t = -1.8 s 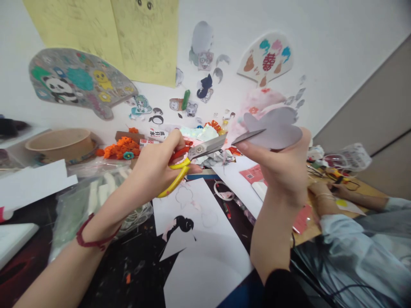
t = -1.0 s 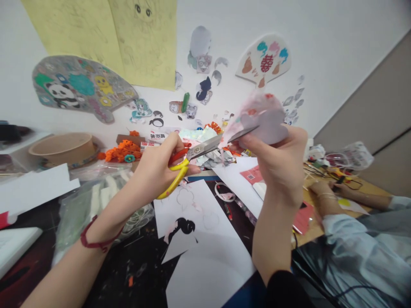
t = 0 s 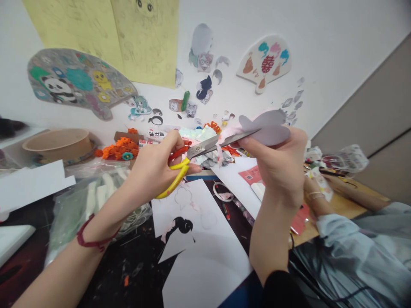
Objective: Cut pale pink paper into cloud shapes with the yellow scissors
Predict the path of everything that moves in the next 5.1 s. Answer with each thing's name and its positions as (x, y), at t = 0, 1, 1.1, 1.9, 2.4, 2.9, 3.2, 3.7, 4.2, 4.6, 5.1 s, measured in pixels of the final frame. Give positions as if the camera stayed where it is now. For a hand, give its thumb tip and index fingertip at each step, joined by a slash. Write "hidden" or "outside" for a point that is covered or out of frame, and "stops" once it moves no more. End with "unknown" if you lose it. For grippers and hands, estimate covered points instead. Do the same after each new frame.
yellow-handled scissors: (195, 151) (196, 154) (196, 154) (195, 154) (195, 155) (196, 155) (195, 155) (196, 155) (192, 153) (191, 150) (181, 141)
pale pink patterned sheet with cloud-shaped template: (263, 129) (269, 131) (269, 130) (265, 132) (266, 133) (264, 133) (265, 134) (262, 134) (257, 132) (255, 129) (254, 121)
left hand: (195, 166)/(176, 155) (197, 166)/(176, 157) (196, 166)/(176, 157) (193, 168)/(175, 155) (193, 168)/(176, 157) (191, 169)/(176, 156) (193, 168)/(176, 157) (192, 168)/(176, 156) (191, 165)/(173, 154) (186, 164)/(173, 153) unknown
right hand: (238, 138)/(249, 146) (240, 141)/(248, 144) (240, 141)/(247, 144) (238, 143)/(245, 146) (236, 144)/(245, 146) (236, 144)/(243, 147) (236, 145)/(243, 145) (235, 145)/(242, 146) (240, 141)/(254, 150) (237, 137)/(248, 147) (243, 127)/(250, 139)

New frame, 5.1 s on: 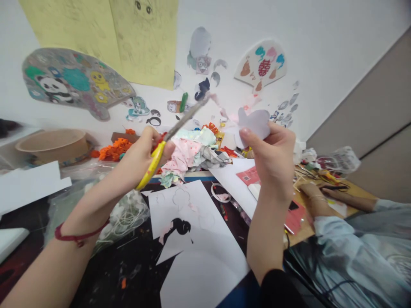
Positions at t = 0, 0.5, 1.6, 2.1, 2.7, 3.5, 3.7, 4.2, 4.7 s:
yellow-handled scissors: (180, 143) (165, 130) (190, 145) (195, 145) (191, 144) (193, 145) (192, 145) (195, 147) (195, 148)
pale pink patterned sheet with cloud-shaped template: (250, 125) (204, 143) (234, 124) (251, 118) (224, 128) (217, 134) (217, 132) (224, 131) (223, 131)
right hand: (240, 130)/(247, 142) (198, 155)/(201, 151) (226, 126)/(229, 130) (247, 120)/(250, 127) (219, 129)/(222, 130) (215, 134)/(216, 132) (215, 135)/(216, 132) (222, 133)/(224, 129) (222, 133)/(225, 130)

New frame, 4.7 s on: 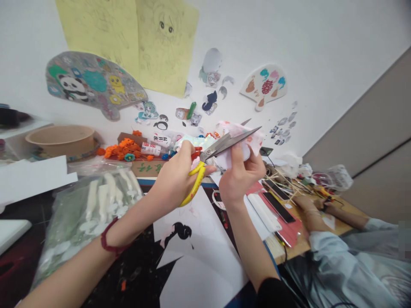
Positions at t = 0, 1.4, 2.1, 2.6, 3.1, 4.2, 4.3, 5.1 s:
yellow-handled scissors: (207, 154) (209, 156) (209, 157) (209, 156) (208, 155) (204, 154) (203, 154) (199, 152)
pale pink patterned sheet with cloud-shaped template: (236, 141) (240, 141) (237, 142) (239, 145) (232, 148) (228, 148) stops
right hand: (236, 143)/(238, 140) (238, 143)/(237, 145) (240, 141)/(237, 144) (244, 138)/(242, 141) (235, 141)/(234, 144) (231, 140)/(230, 144) (231, 139)/(230, 142) (227, 141)/(226, 144)

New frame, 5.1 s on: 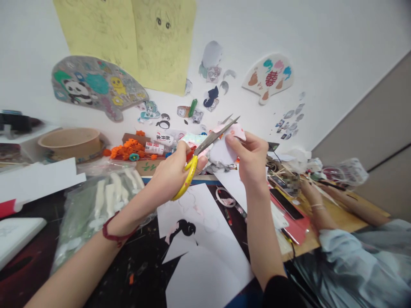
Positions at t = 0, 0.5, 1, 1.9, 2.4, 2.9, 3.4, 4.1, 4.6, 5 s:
yellow-handled scissors: (200, 150) (176, 125) (190, 133) (179, 127) (194, 147) (200, 150) (199, 153) (201, 158) stops
pale pink patterned sheet with cloud-shaped template: (225, 145) (210, 156) (205, 160) (238, 140) (262, 139) (257, 139) (260, 140) (268, 146) (270, 148) (265, 147)
left hand: (206, 157)/(189, 160) (192, 138)/(172, 139) (205, 158)/(185, 149) (197, 155)/(178, 140) (198, 158)/(183, 148) (201, 163)/(186, 157) (204, 165)/(185, 159) (207, 171)/(185, 162) (201, 171)/(186, 159) (204, 170)/(185, 159)
right hand: (227, 137)/(227, 140) (207, 161)/(215, 166) (200, 169)/(201, 170) (220, 143)/(224, 138) (243, 139)/(247, 133) (236, 143)/(241, 135) (239, 144)/(246, 137) (246, 153)/(253, 149) (249, 154)/(255, 150) (242, 154)/(250, 151)

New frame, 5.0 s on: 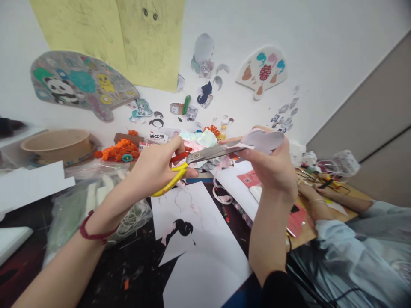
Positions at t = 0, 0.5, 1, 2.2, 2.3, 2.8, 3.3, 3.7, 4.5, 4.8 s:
yellow-handled scissors: (194, 157) (194, 157) (194, 157) (194, 156) (193, 156) (194, 154) (195, 153) (196, 153) (186, 134) (193, 142)
pale pink patterned sheet with cloud-shaped template: (258, 143) (257, 142) (254, 142) (249, 139) (248, 139) (249, 138) (247, 136) (248, 136) (248, 133) (261, 129)
left hand: (198, 168)/(177, 158) (192, 168)/(177, 157) (193, 168)/(176, 156) (192, 166)/(176, 157) (193, 165)/(176, 158) (193, 165)/(178, 159) (198, 163)/(180, 160) (202, 162)/(182, 161) (187, 154)/(175, 143) (190, 157)/(176, 147)
right hand: (235, 150)/(243, 147) (235, 151)/(238, 147) (234, 151)/(239, 148) (229, 147)/(234, 145) (229, 147)/(233, 144) (228, 141)/(231, 137) (227, 137)/(230, 133) (228, 135)/(228, 130) (236, 132)/(237, 127) (245, 128)/(249, 130)

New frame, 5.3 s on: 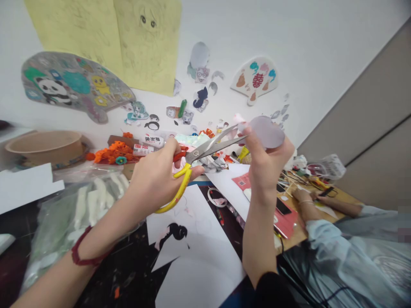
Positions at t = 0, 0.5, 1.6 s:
pale pink patterned sheet with cloud-shaped template: (262, 133) (248, 128) (227, 147)
right hand: (246, 130)/(247, 137) (244, 135)/(241, 136) (233, 147)/(223, 143)

